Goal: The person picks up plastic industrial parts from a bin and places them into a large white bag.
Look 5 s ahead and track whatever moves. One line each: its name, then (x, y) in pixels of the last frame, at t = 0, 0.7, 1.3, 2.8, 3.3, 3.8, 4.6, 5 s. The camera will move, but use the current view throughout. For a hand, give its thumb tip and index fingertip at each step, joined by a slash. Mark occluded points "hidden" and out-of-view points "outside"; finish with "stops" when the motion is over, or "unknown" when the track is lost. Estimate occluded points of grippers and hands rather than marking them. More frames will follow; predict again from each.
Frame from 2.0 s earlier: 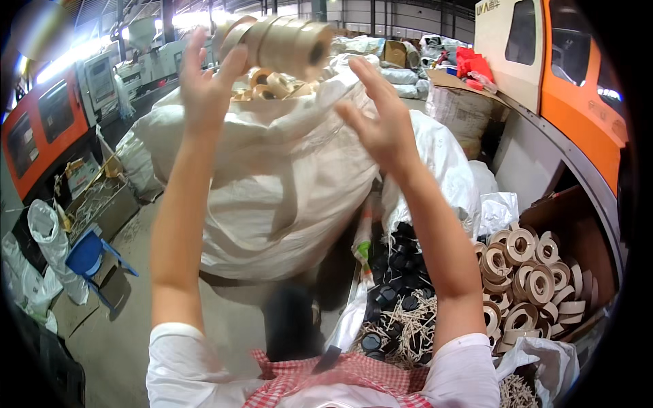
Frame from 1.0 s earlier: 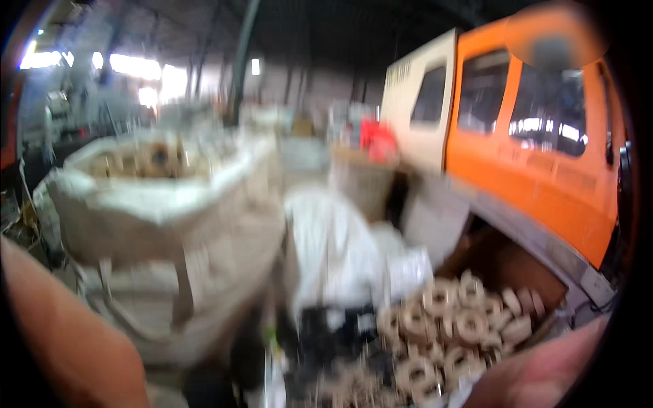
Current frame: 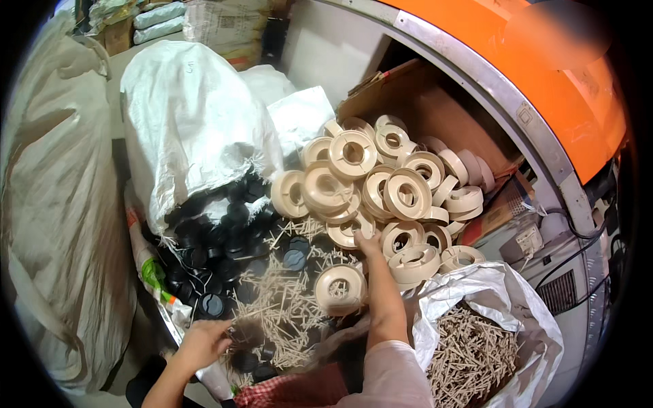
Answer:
left hand: (227, 344)/(227, 325) (187, 317)/(155, 301) (174, 318)/(146, 310) (170, 320)/(142, 314) (173, 318)/(143, 313) (172, 322)/(143, 317) stops
right hand: (355, 231)/(372, 230) (346, 205)/(347, 203) (455, 194)/(471, 214) (402, 205)/(415, 205) (342, 255)/(329, 232) (386, 162)/(417, 165) (388, 190)/(402, 170) (378, 193)/(388, 175)

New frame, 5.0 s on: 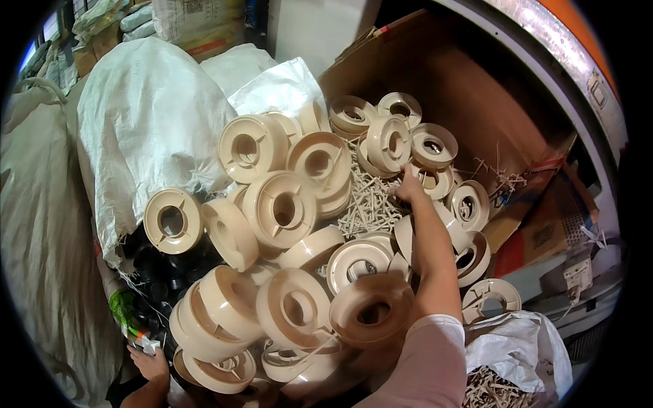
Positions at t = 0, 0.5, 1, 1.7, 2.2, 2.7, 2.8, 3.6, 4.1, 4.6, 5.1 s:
beige plastic ring: hidden hidden hidden (102, 327) (114, 323) (135, 336) (132, 326) (165, 380) (157, 371) (151, 360) (157, 330)
black plastic cap: hidden hidden hidden hidden (168, 282) (179, 321) (199, 323) (179, 391) hidden hidden hidden
left hand: (154, 350)/(127, 345) (159, 345)/(131, 341) (156, 334)/(131, 324) (125, 352)/(96, 310) (129, 342)/(108, 313) (152, 359)/(140, 337) (155, 351)/(148, 334) (171, 404)/(169, 375) (173, 407)/(158, 367) (160, 398)/(144, 362) (148, 334)/(131, 324)
right hand: (388, 191)/(401, 166) (328, 242)/(326, 234) (265, 279)/(259, 268) (163, 261)/(162, 250) (176, 286)/(171, 263) (187, 323)/(182, 312) (204, 323)/(200, 311) (186, 402)/(161, 376) (159, 389)/(158, 360) (157, 365)/(170, 353) (236, 393)/(225, 364)

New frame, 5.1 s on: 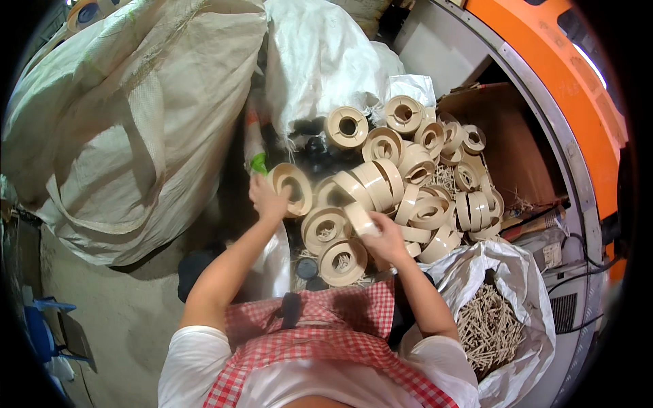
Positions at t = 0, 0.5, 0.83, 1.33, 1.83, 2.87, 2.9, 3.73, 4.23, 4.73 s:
beige plastic ring: (362, 222) (268, 134) (246, 148) (300, 169) (314, 183) (330, 178) (324, 173) (312, 171) (315, 191) (309, 171)
black plastic cap: hidden hidden hidden hidden hidden hidden hidden (328, 178) (329, 208) (312, 194)
left hand: (281, 190)/(263, 178) (258, 154)/(250, 145) (275, 163)/(261, 151) (315, 182)/(308, 159) (326, 206)/(317, 177) (310, 181)/(316, 169) (306, 176)/(309, 163) (320, 191)/(311, 170) (324, 199)/(329, 179) (319, 191)/(309, 167)
right hand: (366, 236)/(369, 212) (317, 157)/(318, 151) (303, 174)/(305, 166) (318, 195)/(323, 186) (323, 202)/(328, 182) (376, 171)/(346, 166) (366, 164)/(343, 161) (333, 171)/(336, 160) (325, 214)/(324, 187) (323, 181)/(330, 157)

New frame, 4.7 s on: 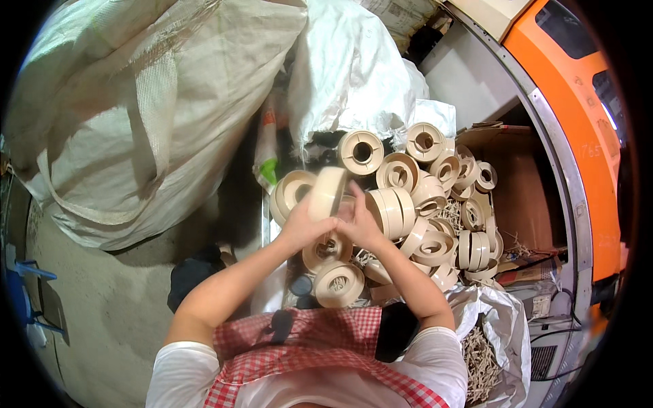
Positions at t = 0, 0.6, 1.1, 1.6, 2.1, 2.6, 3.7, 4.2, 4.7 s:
beige plastic ring: (328, 196) (304, 198) (300, 192) (300, 192) (300, 192) (300, 192) (300, 192) hidden hidden
beige plastic ring: (361, 153) (367, 147) (311, 147) (283, 156) (289, 150) (336, 190) (336, 189) (310, 183) (320, 186)
beige plastic ring: (326, 251) (326, 251) (326, 251) (326, 251) (326, 251) (326, 251) (326, 251) (327, 247) (365, 235)
black plastic cap: (323, 217) (306, 198) (306, 195) (306, 190) (306, 190) hidden hidden hidden hidden
black plastic cap: hidden hidden hidden hidden (354, 162) (354, 200) hidden (313, 181) (316, 182)
left hand: (333, 218)/(326, 189) (298, 207)/(268, 190) (284, 159)/(283, 146) (297, 178)/(281, 156) (308, 182)/(288, 151) (338, 212)/(339, 191) (341, 221)/(343, 198) (299, 178)/(285, 163) (330, 207)/(323, 178)
right hand: (338, 207)/(348, 181) (359, 155)/(371, 144) (338, 161)/(340, 156) (335, 190)/(346, 173) (342, 169)/(350, 172) (347, 204)/(355, 197) (345, 209)/(345, 195) (332, 235)/(347, 216) (374, 231)/(385, 215)

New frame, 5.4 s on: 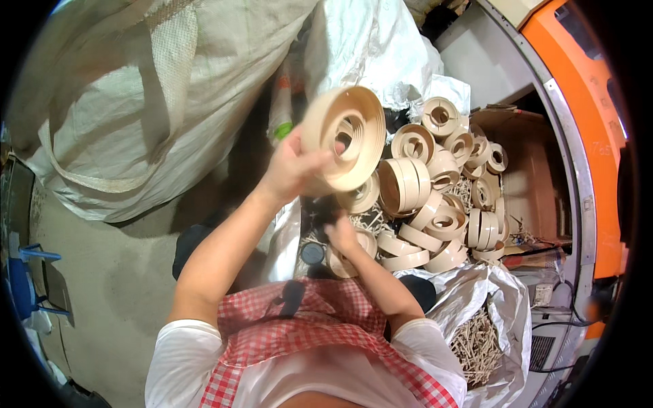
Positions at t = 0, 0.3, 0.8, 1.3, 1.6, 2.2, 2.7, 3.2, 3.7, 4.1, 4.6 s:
beige plastic ring: (344, 139) (374, 207) (358, 235) (367, 201) (370, 203) (385, 270) (408, 149) hidden hidden hidden hidden
stack of beige plastic rings: hidden hidden hidden hidden hidden hidden hidden (337, 163) (432, 240) hidden hidden
black plastic cap: (329, 212) (384, 216) (366, 237) (372, 248) (375, 254) (381, 267) hidden hidden hidden hidden hidden
left hand: (332, 155)/(334, 125) (370, 231)/(372, 195) (372, 222)/(377, 210) (370, 230)/(372, 194) (370, 226)/(370, 201) (354, 246)/(384, 254) (307, 146)/(277, 132) (305, 160)/(307, 163) (345, 210)/(342, 151) unknown
right hand: (329, 223)/(338, 213) (391, 212)/(390, 199) (361, 245)/(366, 213) (372, 221)/(378, 201) (366, 228)/(389, 196) (387, 248)/(366, 234) (405, 155)/(405, 128) (359, 162)/(370, 139) (385, 252)/(441, 227) unknown

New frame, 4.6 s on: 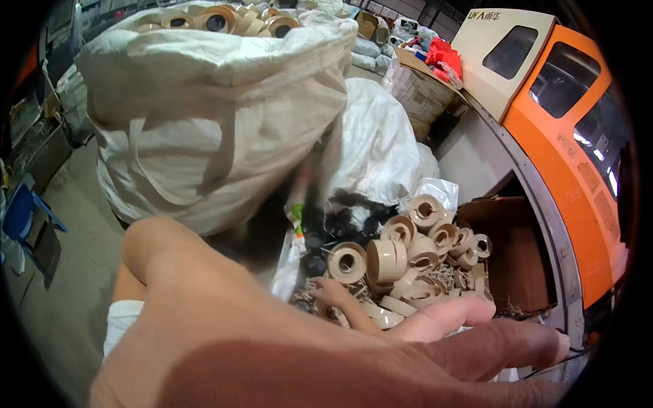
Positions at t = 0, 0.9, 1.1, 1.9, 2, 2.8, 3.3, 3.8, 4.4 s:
beige plastic ring: (337, 312) (334, 313) (343, 304) (317, 214) (321, 223) (336, 256) (329, 263) (339, 260) (312, 272)
left hand: outside/(375, 405) (328, 212)/(331, 220) (324, 233)/(324, 237) (327, 222)/(321, 208) (335, 239)/(332, 225) (341, 273)/(347, 256) (340, 270)/(345, 260) (340, 278)/(347, 259) (315, 279)/(311, 263)
right hand: (310, 290)/(311, 276) (311, 309)/(327, 295) (321, 304)/(331, 294) (324, 284)/(328, 281) (334, 281)/(337, 277) (333, 286)/(347, 268) (329, 287)/(345, 261) (335, 280)/(350, 268) (340, 291)/(351, 268)

